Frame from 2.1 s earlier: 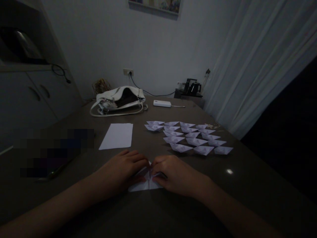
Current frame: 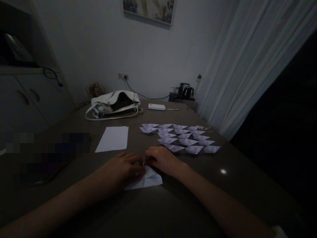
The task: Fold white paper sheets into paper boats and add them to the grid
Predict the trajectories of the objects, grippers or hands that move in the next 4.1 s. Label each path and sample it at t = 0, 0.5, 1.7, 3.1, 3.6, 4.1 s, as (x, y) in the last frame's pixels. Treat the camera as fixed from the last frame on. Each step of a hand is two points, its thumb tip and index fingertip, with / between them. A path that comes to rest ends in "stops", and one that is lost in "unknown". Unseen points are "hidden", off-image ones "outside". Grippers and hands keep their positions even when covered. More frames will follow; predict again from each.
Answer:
left hand: (139, 173)/(144, 177) (138, 173)/(144, 177) (141, 179)/(143, 177) (137, 181)/(141, 179) (140, 181)/(137, 182) (138, 173)/(139, 178)
right hand: (147, 162)/(148, 163) (149, 167)/(150, 164) (155, 178)/(152, 173) (146, 175)/(147, 174) (142, 182)/(145, 175) (144, 174)/(144, 174)

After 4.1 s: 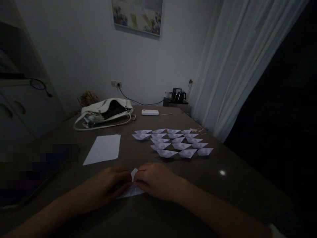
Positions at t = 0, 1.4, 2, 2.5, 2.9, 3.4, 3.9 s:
left hand: (130, 184)/(131, 190) (129, 181)/(127, 188) (129, 181)/(123, 186) (130, 181)/(119, 187) (129, 181)/(120, 183) stops
right hand: (136, 185)/(136, 185) (139, 183)/(140, 180) (139, 184)/(141, 181) (140, 184)/(142, 176) (142, 184)/(140, 178) (149, 181)/(136, 187) (161, 176)/(148, 184)

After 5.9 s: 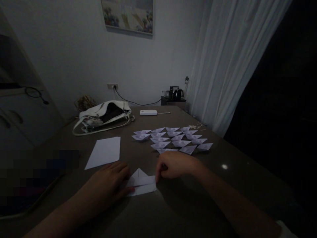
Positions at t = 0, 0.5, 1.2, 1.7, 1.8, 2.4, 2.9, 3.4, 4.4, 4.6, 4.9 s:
folded white paper: (139, 183) (138, 184) (134, 168) (131, 165) (130, 168) (133, 161) (134, 163) (133, 168) (133, 175) (131, 182) (129, 188)
left hand: (132, 184)/(129, 182) (132, 175)/(128, 178) (131, 171)/(129, 175) (131, 163)/(129, 150) (132, 165)/(129, 150) (129, 165)/(131, 156) (132, 175)/(140, 154) (132, 175)/(140, 157) (133, 173)/(137, 173) (137, 176)/(141, 180) (139, 174)/(141, 184)
right hand: (163, 173)/(155, 180) (141, 183)/(137, 162) (139, 175)/(138, 161) (137, 164)/(140, 168) (136, 166)/(138, 171) (141, 155)/(144, 166) (138, 161)/(136, 147) (135, 168)/(133, 159) (137, 163)/(137, 163) (136, 165)/(136, 167) (134, 168)/(134, 170)

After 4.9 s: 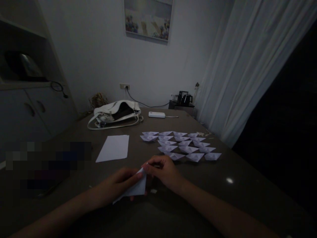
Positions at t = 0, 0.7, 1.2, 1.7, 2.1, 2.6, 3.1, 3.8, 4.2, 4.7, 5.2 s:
folded white paper: (136, 186) (136, 187) (135, 193) (141, 180) (142, 178) (155, 158) (144, 175) (144, 178) (147, 169) (147, 166) (141, 184)
left hand: (147, 173)/(146, 184) (145, 172)/(142, 182) (145, 175)/(142, 186) (145, 173)/(146, 190) (145, 173)/(146, 188) (144, 173)/(147, 184) (138, 161)/(143, 167) (143, 176)/(141, 192) (144, 172)/(145, 185) (142, 170)/(144, 180) (145, 180)/(136, 194)
right hand: (143, 167)/(142, 169) (143, 166)/(142, 170) (142, 167)/(140, 172) (148, 160)/(146, 164) (150, 157)/(148, 161) (166, 143)/(164, 145) (152, 154)/(150, 158) (142, 174)/(144, 173) (149, 159)/(148, 163) (153, 156)/(152, 159) (143, 176)/(153, 185)

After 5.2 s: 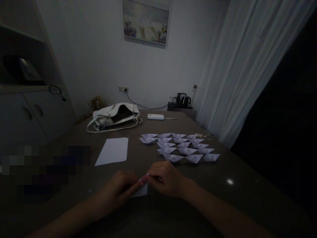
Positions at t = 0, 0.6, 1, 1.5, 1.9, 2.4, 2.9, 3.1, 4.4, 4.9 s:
folded white paper: (141, 187) (155, 158) (143, 169) (140, 183) (142, 179) (144, 178) (148, 178) (148, 178) (148, 191) (145, 182)
left hand: (145, 183)/(136, 197) (141, 174)/(139, 188) (140, 165)/(143, 165) (143, 180)/(149, 172) (143, 181)/(150, 169) (143, 176)/(151, 168) (141, 183)/(144, 172) (140, 182)/(144, 174) (144, 195)/(147, 185) (143, 182)/(143, 186)
right hand: (143, 179)/(153, 187) (168, 143)/(169, 156) (151, 168)/(144, 167) (144, 177)/(142, 172) (145, 176)/(143, 162) (148, 172)/(144, 158) (148, 169)/(146, 156) (146, 178)/(145, 157) (145, 183)/(145, 177) (142, 180)/(143, 171)

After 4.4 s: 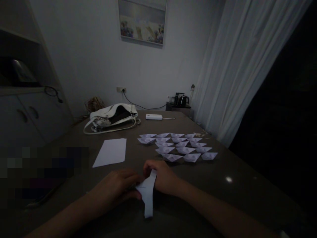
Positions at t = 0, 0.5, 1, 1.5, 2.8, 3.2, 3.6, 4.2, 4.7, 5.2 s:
folded white paper: (147, 191) (143, 183) (138, 164) (139, 165) (139, 181) (141, 179) (141, 180) (135, 175) (138, 168) (140, 182)
left hand: (143, 195)/(146, 186) (141, 182)/(142, 186) (139, 168)/(137, 173) (140, 174)/(139, 175) (137, 178)/(142, 177) (137, 179)/(145, 175) (138, 181)/(145, 183) (130, 165)/(137, 161) (133, 161)/(136, 160) (137, 178)/(143, 167)
right hand: (143, 184)/(143, 177) (141, 181)/(141, 171) (144, 167)/(143, 154) (142, 172)/(143, 169) (142, 173)/(143, 169) (144, 175)/(140, 172) (144, 179)/(140, 177) (141, 172)/(145, 170) (147, 162)/(148, 162) (138, 176)/(142, 175)

